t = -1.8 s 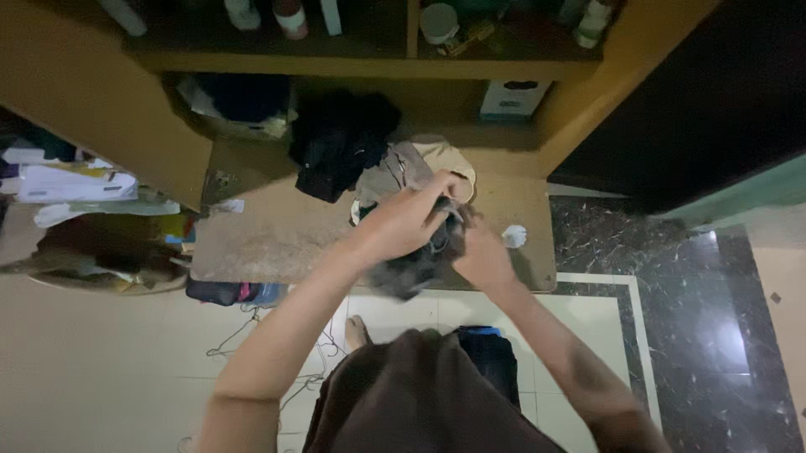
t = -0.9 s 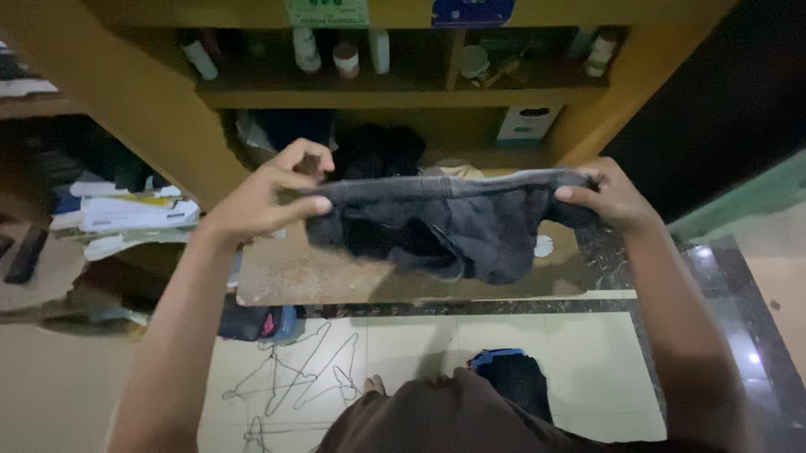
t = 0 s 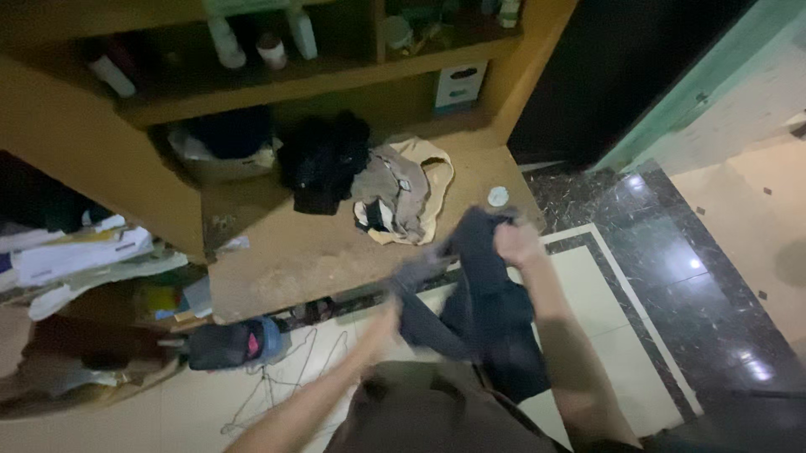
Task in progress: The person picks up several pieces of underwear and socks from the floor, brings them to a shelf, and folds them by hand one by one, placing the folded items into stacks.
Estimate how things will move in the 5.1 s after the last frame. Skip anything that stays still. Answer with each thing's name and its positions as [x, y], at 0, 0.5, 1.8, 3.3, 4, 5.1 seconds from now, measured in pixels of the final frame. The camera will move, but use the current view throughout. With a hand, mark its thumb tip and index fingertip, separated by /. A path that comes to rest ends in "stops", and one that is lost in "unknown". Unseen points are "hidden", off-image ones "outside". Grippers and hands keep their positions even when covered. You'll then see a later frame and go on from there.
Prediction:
dark grey briefs: [460, 292] [492, 363] [494, 356] [460, 347] [505, 310] [294, 240]
left hand: [337, 268]/[342, 266] [419, 359]/[436, 373] [399, 365]/[397, 350] [374, 322]/[395, 306] [385, 372]/[406, 357] [272, 297]/[272, 284]
right hand: [504, 230]/[490, 227] [544, 323]/[532, 328] [532, 335]/[533, 306] [470, 371]/[472, 362] [598, 297]/[600, 281] [344, 265]/[338, 243]

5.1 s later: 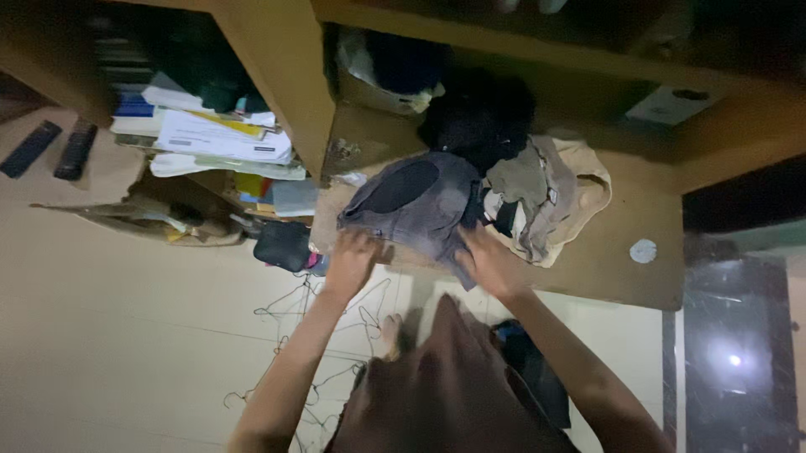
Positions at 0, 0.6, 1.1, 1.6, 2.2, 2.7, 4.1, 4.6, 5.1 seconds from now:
dark grey briefs: [418, 208] [418, 205] [422, 206] [428, 214] [440, 210] [424, 207] [402, 219] [427, 216] [433, 228]
left hand: [374, 254]/[378, 240] [384, 234]/[394, 222] [361, 231]/[381, 221] [428, 206]/[421, 205] [427, 170]/[415, 166] [436, 253]/[439, 227] [365, 228]/[348, 227] [435, 256]/[440, 227] [420, 236]/[404, 202]
right hand: [459, 259]/[462, 232] [445, 205]/[451, 181] [463, 276]/[448, 259] [458, 191]/[462, 199] [461, 172]/[481, 159] [458, 182]/[466, 175] [428, 249]/[418, 233] [444, 264]/[443, 246] [450, 226]/[449, 218]

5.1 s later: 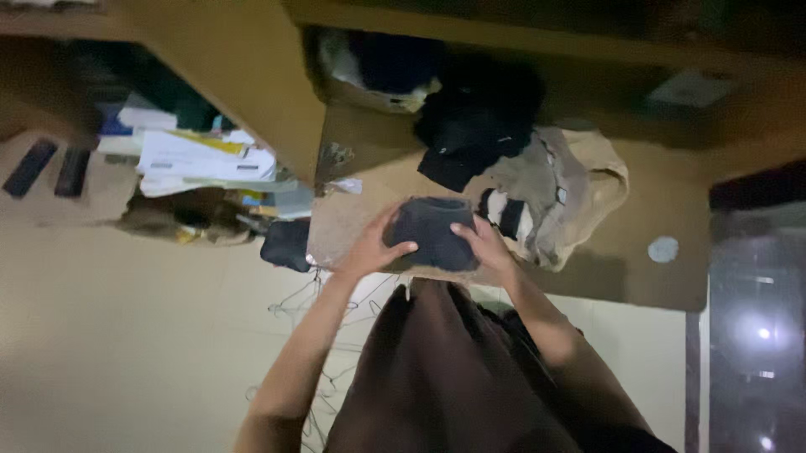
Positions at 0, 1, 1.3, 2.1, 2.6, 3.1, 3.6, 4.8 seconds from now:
dark grey briefs: [432, 233] [666, 233] [660, 238] stops
taupe briefs: [542, 189] [542, 189] [542, 189] [534, 141] [490, 219] [471, 284] [431, 220] [443, 198]
left hand: [417, 246]/[399, 209] [560, 244]/[550, 227] [489, 269]/[483, 258] [464, 111]/[465, 109] [328, 166]/[325, 154] [285, 265]/[292, 249] [369, 215]/[366, 214] [404, 197]/[404, 177]
right hand: [450, 231]/[449, 220] [631, 239]/[649, 219] [611, 236]/[617, 217] [667, 148]/[658, 146] [686, 263]/[702, 252] [668, 303]/[670, 298] [488, 235]/[486, 231] [489, 176]/[500, 160]

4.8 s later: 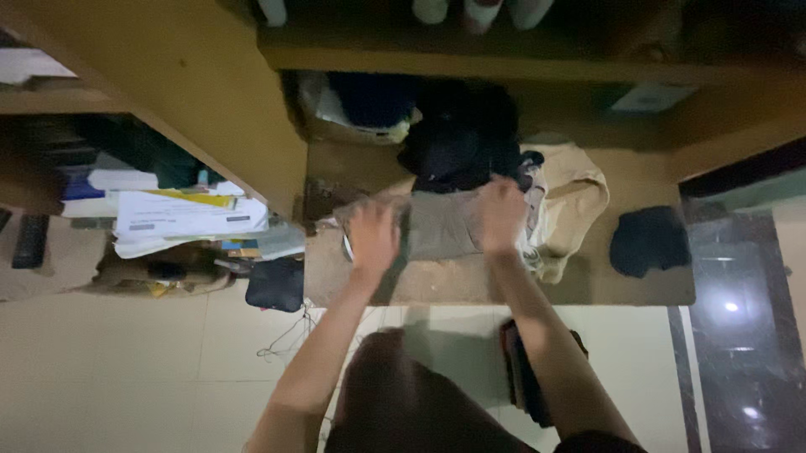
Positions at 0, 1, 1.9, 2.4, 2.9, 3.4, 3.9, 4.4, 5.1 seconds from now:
taupe briefs: [437, 224] [419, 224] [548, 277] [673, 164] [600, 169] [617, 169] [636, 167] stops
white briefs with black waistband: [533, 208] [533, 208] [533, 208] [533, 208] [533, 208] [533, 208] [524, 213] [548, 209] [644, 312]
left hand: [398, 228]/[396, 208] [390, 215]/[380, 216] [536, 259]/[516, 243] [558, 234]/[553, 218] [481, 275]/[474, 263] [493, 260]/[488, 252] [423, 268]/[419, 258] [492, 230]/[485, 200] [531, 180]/[527, 180]
right hand: [481, 198]/[489, 181] [431, 220]/[442, 204] [585, 275]/[565, 271] [707, 159]/[687, 158] [620, 160]/[630, 156] [645, 166]/[655, 147] [520, 195]/[534, 179] [530, 175]/[534, 158] [656, 209]/[664, 208]

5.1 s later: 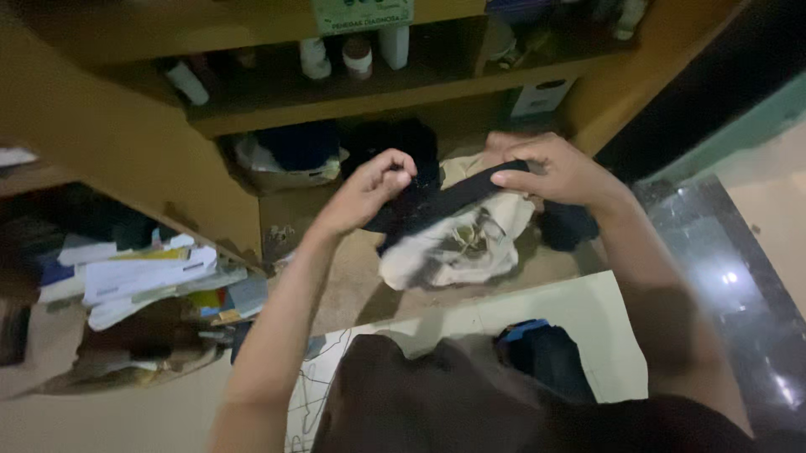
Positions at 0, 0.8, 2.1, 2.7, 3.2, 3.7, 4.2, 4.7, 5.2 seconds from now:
white briefs with black waistband: [451, 235] [609, 436] [422, 328] [365, 279] [409, 271] [386, 272] [384, 278] [382, 258] [353, 262]
left hand: [405, 176]/[409, 179] [571, 345]/[536, 340] [244, 319]/[232, 318] [249, 285]/[240, 280] [280, 292]/[283, 277] [372, 321]/[361, 308] [407, 346]/[404, 318] [372, 265]/[368, 251] [385, 278]/[383, 266]
right hand: [497, 176]/[509, 175] [644, 357]/[632, 349] [537, 193]/[535, 213] [499, 262]/[506, 247] [534, 237]/[526, 229] [433, 316]/[431, 308] [430, 338]/[416, 318] [417, 238]/[428, 219] [388, 264]/[385, 259]

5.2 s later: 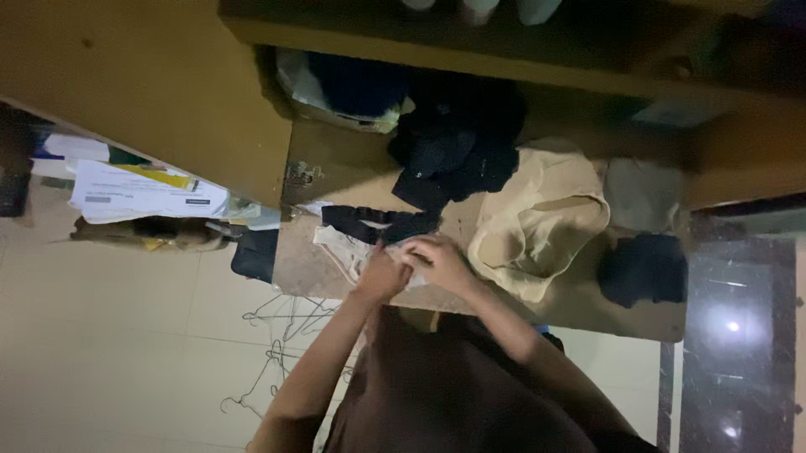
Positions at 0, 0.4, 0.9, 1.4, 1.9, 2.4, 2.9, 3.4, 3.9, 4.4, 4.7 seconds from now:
white briefs with black waistband: [375, 244] [371, 252] [413, 259] [524, 316] [609, 314] [662, 266] [641, 275] [661, 274] [592, 297] [504, 302] [592, 309]
left hand: [404, 263]/[406, 249] [335, 236]/[316, 228] [425, 280]/[407, 254] [528, 290]/[521, 291] [588, 291]/[556, 288] [518, 289]/[517, 285] [521, 290]/[518, 284] [495, 299]/[495, 292] [541, 339]/[527, 292] [507, 292]/[503, 265] [516, 295]/[500, 241]
right hand: [413, 257]/[412, 249] [403, 269]/[399, 252] [408, 297]/[417, 286] [550, 326]/[553, 301] [649, 324]/[628, 302] [699, 278]/[693, 263] [679, 271]/[663, 265] [707, 277]/[707, 264] [641, 306]/[633, 292] [531, 299]/[524, 282] [627, 301]/[624, 288]

